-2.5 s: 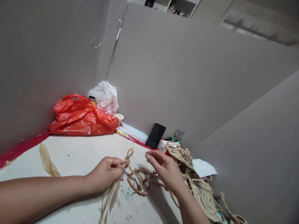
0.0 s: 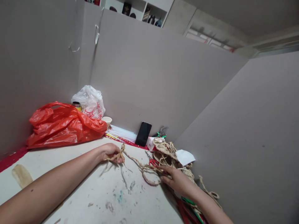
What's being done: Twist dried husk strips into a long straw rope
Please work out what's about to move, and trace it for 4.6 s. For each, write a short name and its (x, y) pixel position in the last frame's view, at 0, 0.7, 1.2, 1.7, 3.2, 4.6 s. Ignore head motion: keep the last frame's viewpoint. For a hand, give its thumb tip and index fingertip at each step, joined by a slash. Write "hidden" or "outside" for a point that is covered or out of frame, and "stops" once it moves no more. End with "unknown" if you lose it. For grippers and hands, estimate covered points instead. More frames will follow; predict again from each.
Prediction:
twisted straw rope: (140, 166) (124, 153) (125, 150) (125, 150) (129, 163) (126, 154)
left hand: (121, 154)/(124, 157) (124, 154)/(123, 156) (126, 154)/(123, 155) (128, 154)/(123, 157) (153, 148)/(149, 153) (125, 152)/(124, 156)
right hand: (163, 176)/(156, 168) (120, 153)/(121, 156) (123, 155)/(125, 157) (124, 153)/(127, 157) (122, 153)/(123, 155) (124, 154)/(126, 157)

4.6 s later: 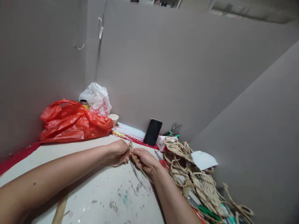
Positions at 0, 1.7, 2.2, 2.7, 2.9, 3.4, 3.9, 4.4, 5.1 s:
dried husk strip: (61, 208) (61, 208) (55, 220) (118, 152) (131, 186) (127, 192) (129, 189) (125, 191) (134, 168)
right hand: (130, 152)/(132, 155) (133, 144)/(131, 143) (69, 170)/(78, 164) (123, 125)/(129, 130) (128, 160)/(135, 163) (129, 163)/(130, 164) (129, 160)/(131, 162) (128, 158)/(129, 163) (138, 152)/(140, 155)

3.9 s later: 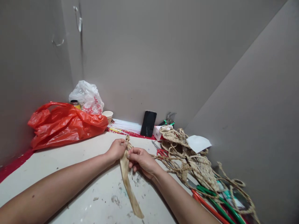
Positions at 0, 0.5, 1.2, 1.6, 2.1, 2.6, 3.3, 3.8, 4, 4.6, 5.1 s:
twisted straw rope: (128, 142) (128, 142) (129, 145) (149, 158) (148, 158) (129, 148) (129, 144) (129, 143) stops
dried husk strip: (128, 184) (124, 185) (131, 162) (129, 175) (122, 184) (137, 147) (131, 145) hidden hidden hidden hidden
right hand: (126, 155)/(129, 156) (124, 153)/(127, 158) (134, 146)/(136, 149) (202, 122)/(207, 127) (120, 170)/(124, 175) (139, 144)/(139, 147) (132, 144)/(133, 145) (132, 145)/(131, 145) (133, 145)/(131, 147) (133, 145)/(132, 145) (133, 146)/(134, 150)

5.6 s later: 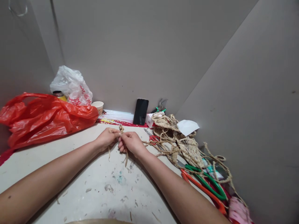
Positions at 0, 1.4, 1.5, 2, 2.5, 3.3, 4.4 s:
twisted straw rope: (121, 131) (120, 131) (120, 131) (120, 131) (120, 132) (127, 147) (121, 135)
left hand: (122, 135)/(121, 139) (122, 134)/(121, 136) (122, 134)/(121, 137) (122, 134)/(124, 137) (117, 136)/(114, 140) (121, 131)/(121, 135) (123, 139)/(121, 143)
right hand: (120, 135)/(119, 141) (119, 131)/(121, 137) (119, 131)/(121, 138) (120, 132)/(122, 138) (120, 137)/(119, 139) (120, 138)/(124, 139) (123, 140)/(123, 145)

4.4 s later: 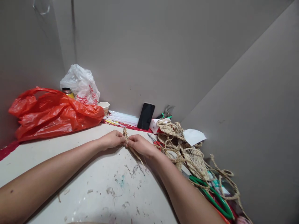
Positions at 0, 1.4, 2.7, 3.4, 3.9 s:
left hand: (128, 141)/(125, 146) (129, 141)/(122, 142) (125, 145)/(126, 147) (127, 141)/(123, 146) (118, 131)/(119, 134)
right hand: (127, 143)/(127, 147) (122, 151)/(124, 157) (125, 141)/(128, 146) (128, 141)/(129, 144) (127, 143)/(127, 145)

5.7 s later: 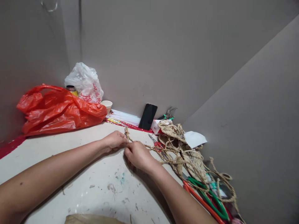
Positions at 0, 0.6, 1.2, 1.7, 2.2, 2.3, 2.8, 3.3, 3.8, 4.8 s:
twisted straw rope: (128, 137) (126, 138) (127, 139) (128, 141) (129, 142) (129, 143) (128, 142) (128, 142) (129, 141) (127, 138)
dried husk strip: (94, 220) (94, 220) (94, 220) (94, 220) (109, 219) (109, 191) (108, 130) (111, 137) (113, 147) (124, 161)
left hand: (130, 142)/(125, 143) (130, 143)/(126, 145) (128, 144)/(126, 146) (109, 133)/(111, 134) (91, 220)/outside (98, 197)/(102, 195) (106, 140)/(105, 135) (103, 145)/(109, 140) (124, 139)/(122, 135) (127, 144)/(123, 143)

